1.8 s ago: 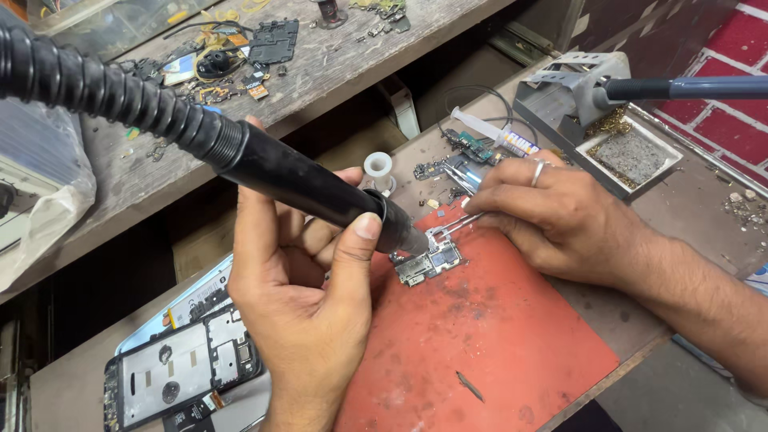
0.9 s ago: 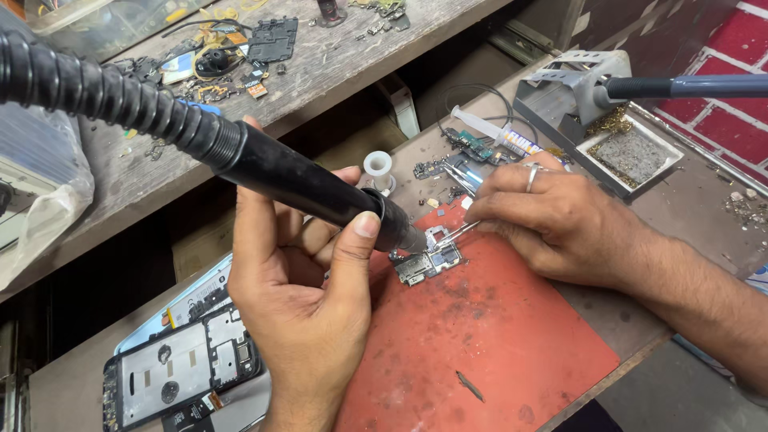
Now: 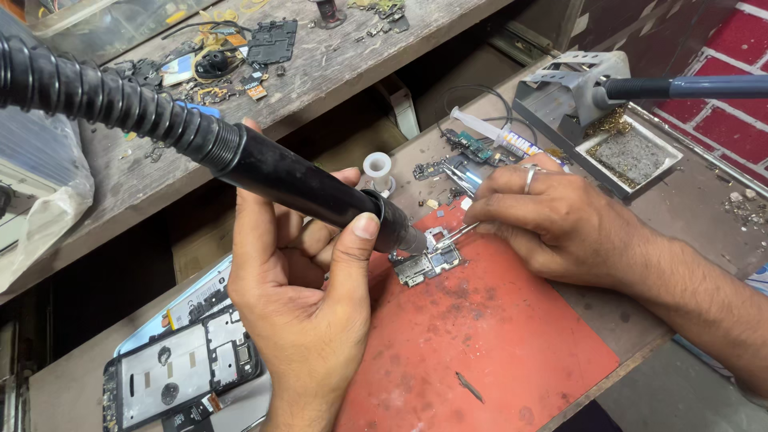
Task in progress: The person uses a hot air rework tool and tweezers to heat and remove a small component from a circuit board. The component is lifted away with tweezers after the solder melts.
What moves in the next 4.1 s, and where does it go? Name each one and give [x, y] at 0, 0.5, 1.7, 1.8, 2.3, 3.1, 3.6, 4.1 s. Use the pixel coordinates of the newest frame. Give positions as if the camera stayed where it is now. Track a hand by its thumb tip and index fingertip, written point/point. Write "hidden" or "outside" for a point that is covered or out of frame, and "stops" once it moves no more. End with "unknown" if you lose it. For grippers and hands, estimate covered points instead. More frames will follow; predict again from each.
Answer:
metal tweezers: [470, 227] [469, 228] [484, 200] [485, 200] [491, 193] [469, 228] stops
right hand: [492, 230]/[476, 218] [493, 232]/[475, 223] [510, 202]/[496, 192] [512, 204]/[496, 193] [513, 199]/[498, 185] [498, 228]/[471, 221] [490, 232]/[472, 223] [498, 231]/[472, 225]

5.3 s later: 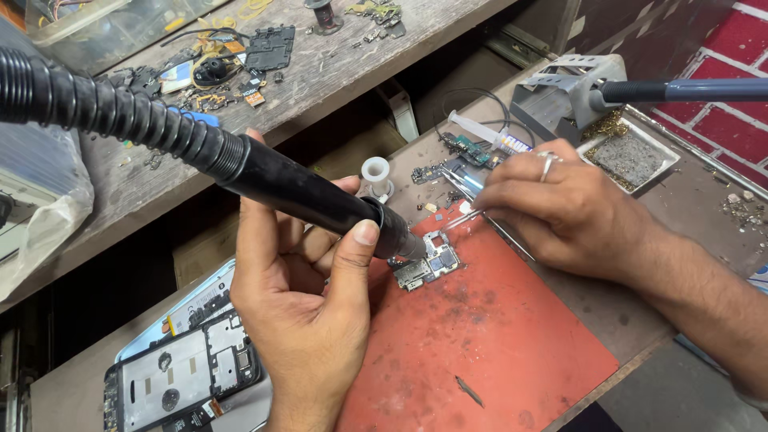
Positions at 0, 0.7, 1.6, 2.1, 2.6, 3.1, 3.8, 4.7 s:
metal tweezers: [478, 212] [493, 197] [471, 226] [469, 228] [470, 229] [470, 228] [475, 224] [495, 198]
right hand: [496, 216]/[485, 205] [506, 204]/[498, 194] [488, 233]/[473, 222] [490, 231]/[475, 224] [493, 233]/[474, 226] [491, 233]/[476, 226] [493, 228]/[479, 223] [507, 204]/[499, 198]

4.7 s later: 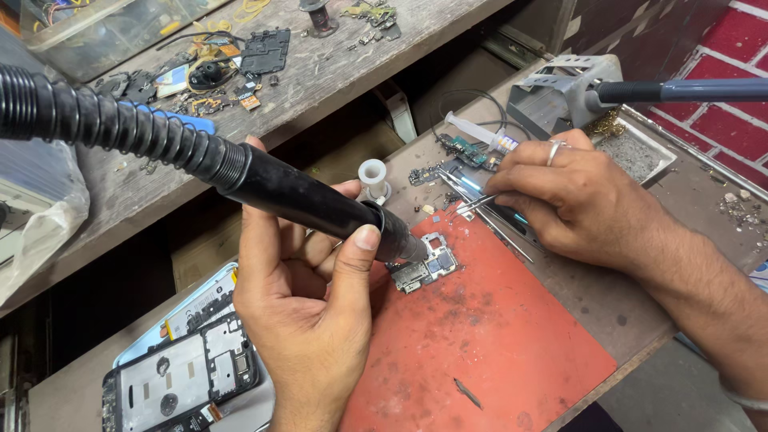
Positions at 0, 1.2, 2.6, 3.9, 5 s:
metal tweezers: [490, 198] [469, 229] [470, 228] [481, 211] [464, 231]
right hand: [502, 204]/[493, 198] [492, 232]/[471, 224] [492, 230]/[472, 224] [495, 213]/[490, 207] [482, 236]/[465, 227]

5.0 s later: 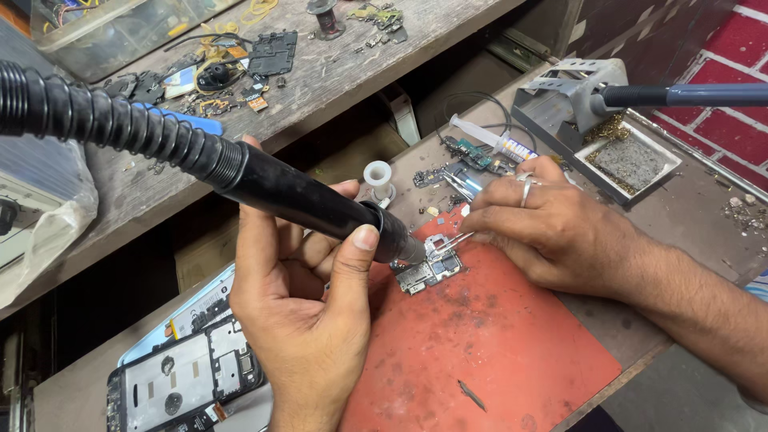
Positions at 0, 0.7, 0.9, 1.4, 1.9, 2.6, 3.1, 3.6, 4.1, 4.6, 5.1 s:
metal tweezers: [468, 234] [468, 237] [467, 238] [469, 237] [480, 219] [484, 206] [472, 230] [468, 235] [468, 236] [469, 236] [484, 212]
right hand: [486, 239]/[469, 230] [496, 236]/[471, 231] [496, 237]/[472, 233] [494, 238]/[471, 234] [504, 221]/[488, 216] [509, 205]/[492, 199] [492, 231]/[477, 226] [494, 237]/[472, 231] [497, 236]/[469, 230] [493, 238]/[473, 231] [504, 215]/[489, 207]

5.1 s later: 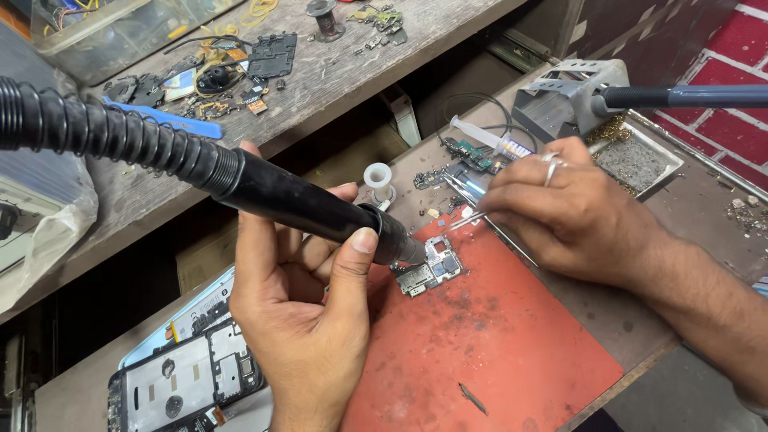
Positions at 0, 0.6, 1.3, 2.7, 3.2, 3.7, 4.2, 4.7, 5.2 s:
metal tweezers: [482, 215] [489, 206] [485, 209] [482, 222] [479, 223] [473, 224] [468, 226] stops
right hand: [502, 218]/[487, 211] [504, 213]/[494, 206] [505, 213]/[497, 204] [500, 229]/[486, 216] [499, 229]/[485, 217] [493, 230]/[479, 218] [489, 228]/[476, 221] stops

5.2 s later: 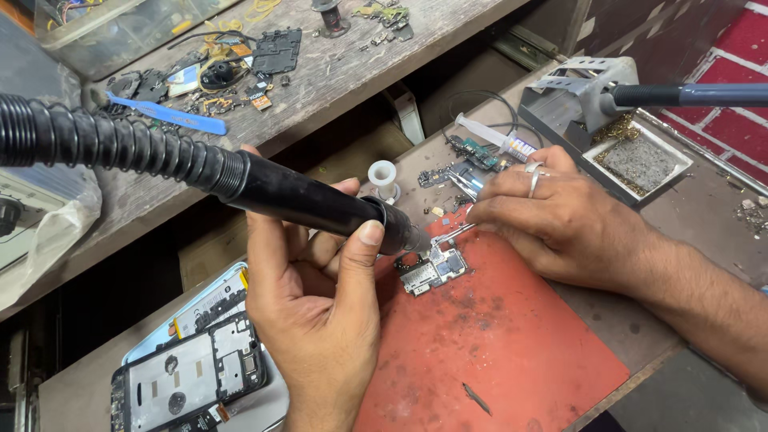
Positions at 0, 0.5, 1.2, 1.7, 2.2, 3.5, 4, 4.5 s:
black hot air rework gun: [304, 200] [304, 202] [303, 202] [304, 203] [303, 202] [290, 197] [280, 210] [300, 214]
metal tweezers: [470, 226] [472, 225] [471, 225] [476, 219] [473, 209] [482, 206] [488, 207] [486, 215]
left hand: [368, 232]/[252, 164] [367, 231]/[253, 163] [369, 235]/[252, 164] [368, 231]/[251, 163] [369, 232]/[252, 163] [357, 219]/[240, 153] [355, 237]/[232, 161] [369, 243]/[247, 168]
right hand: [496, 227]/[480, 222] [492, 229]/[481, 219] [491, 227]/[481, 221] [493, 224]/[481, 214] [493, 218]/[481, 206] [505, 208]/[493, 198] [515, 205]/[502, 197] [504, 217]/[495, 210]

